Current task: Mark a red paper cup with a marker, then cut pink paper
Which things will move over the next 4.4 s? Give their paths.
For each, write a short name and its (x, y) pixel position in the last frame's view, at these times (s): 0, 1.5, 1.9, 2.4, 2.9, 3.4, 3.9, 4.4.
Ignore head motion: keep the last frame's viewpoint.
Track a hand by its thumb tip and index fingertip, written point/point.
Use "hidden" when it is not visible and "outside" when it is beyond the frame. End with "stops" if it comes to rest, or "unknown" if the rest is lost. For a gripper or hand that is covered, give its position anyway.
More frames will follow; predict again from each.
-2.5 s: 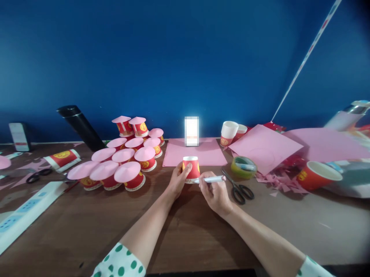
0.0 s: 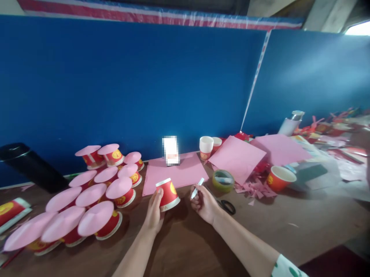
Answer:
white marker pen: (197, 189) (195, 187) (192, 189) (192, 189) (192, 189) (189, 190) (189, 191) (191, 192)
right hand: (195, 186)/(195, 190) (193, 185)/(193, 189) (191, 186)/(190, 191) (189, 187)/(188, 191) (189, 187)/(188, 191) (185, 188)/(185, 192) (186, 191)/(186, 196) (187, 191)/(187, 196)

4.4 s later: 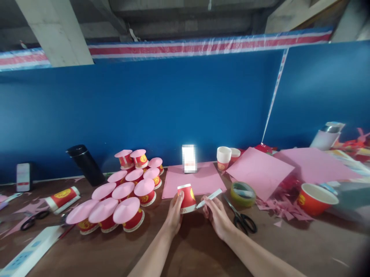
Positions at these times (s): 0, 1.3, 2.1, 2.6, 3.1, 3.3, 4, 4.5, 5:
white marker pen: (209, 199) (214, 216) (214, 217) (212, 216) (211, 216) (211, 216) (210, 216) (212, 214) (212, 213)
left hand: (184, 193)/(188, 193) (186, 195)/(189, 196) (187, 195)/(190, 196) (189, 196)/(191, 197) stops
right hand: (205, 197)/(204, 202) (202, 214)/(200, 211) (202, 217)/(201, 216) (201, 216)/(200, 216) (201, 215)/(200, 217) (201, 215)/(200, 217) (200, 215)/(199, 217) (201, 213)/(200, 215) (202, 212)/(201, 214)

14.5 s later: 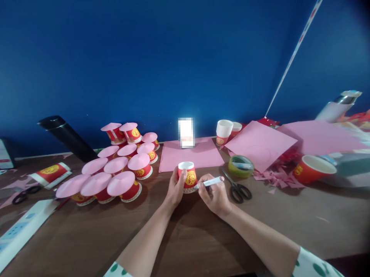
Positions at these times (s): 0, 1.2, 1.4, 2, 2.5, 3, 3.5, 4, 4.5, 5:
red paper cup with white rim: (187, 177) (186, 177) (187, 178) (186, 178) (186, 176) (187, 177) (186, 177) (187, 177) (187, 178) (181, 171)
left hand: (186, 170)/(188, 169) (186, 171)/(186, 168) (186, 171)/(187, 168) (189, 174)/(187, 168) (187, 172)/(186, 167) (189, 174)/(188, 169) (186, 172)/(187, 169) (188, 172)/(189, 169) (186, 171)/(188, 170) (173, 166)/(181, 165)
right hand: (201, 184)/(200, 187) (202, 183)/(202, 186) (202, 183)/(202, 186) (202, 183)/(202, 186) (201, 183)/(201, 187) (202, 183)/(202, 185) (200, 183)/(201, 186) (202, 182)/(202, 186) (202, 182)/(203, 186) (203, 175)/(198, 168)

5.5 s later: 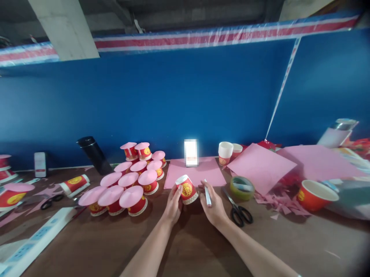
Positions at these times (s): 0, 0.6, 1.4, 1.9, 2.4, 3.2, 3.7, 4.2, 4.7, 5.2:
red paper cup with white rim: (187, 189) (187, 191) (189, 192) (190, 194) (195, 188) (195, 187) (195, 188) (193, 190) stops
left hand: (182, 186)/(184, 183) (183, 186)/(188, 184) (185, 188)/(187, 184) (188, 190)/(189, 182) (184, 188)/(188, 181) (190, 191)/(190, 180) (189, 191)/(189, 182) stops
right hand: (202, 194)/(201, 182) (196, 201)/(197, 187) (200, 200)/(200, 187) (198, 202)/(198, 187) (207, 190)/(207, 180) (206, 191)/(204, 182) (205, 191)/(203, 183) (204, 193)/(201, 184) stops

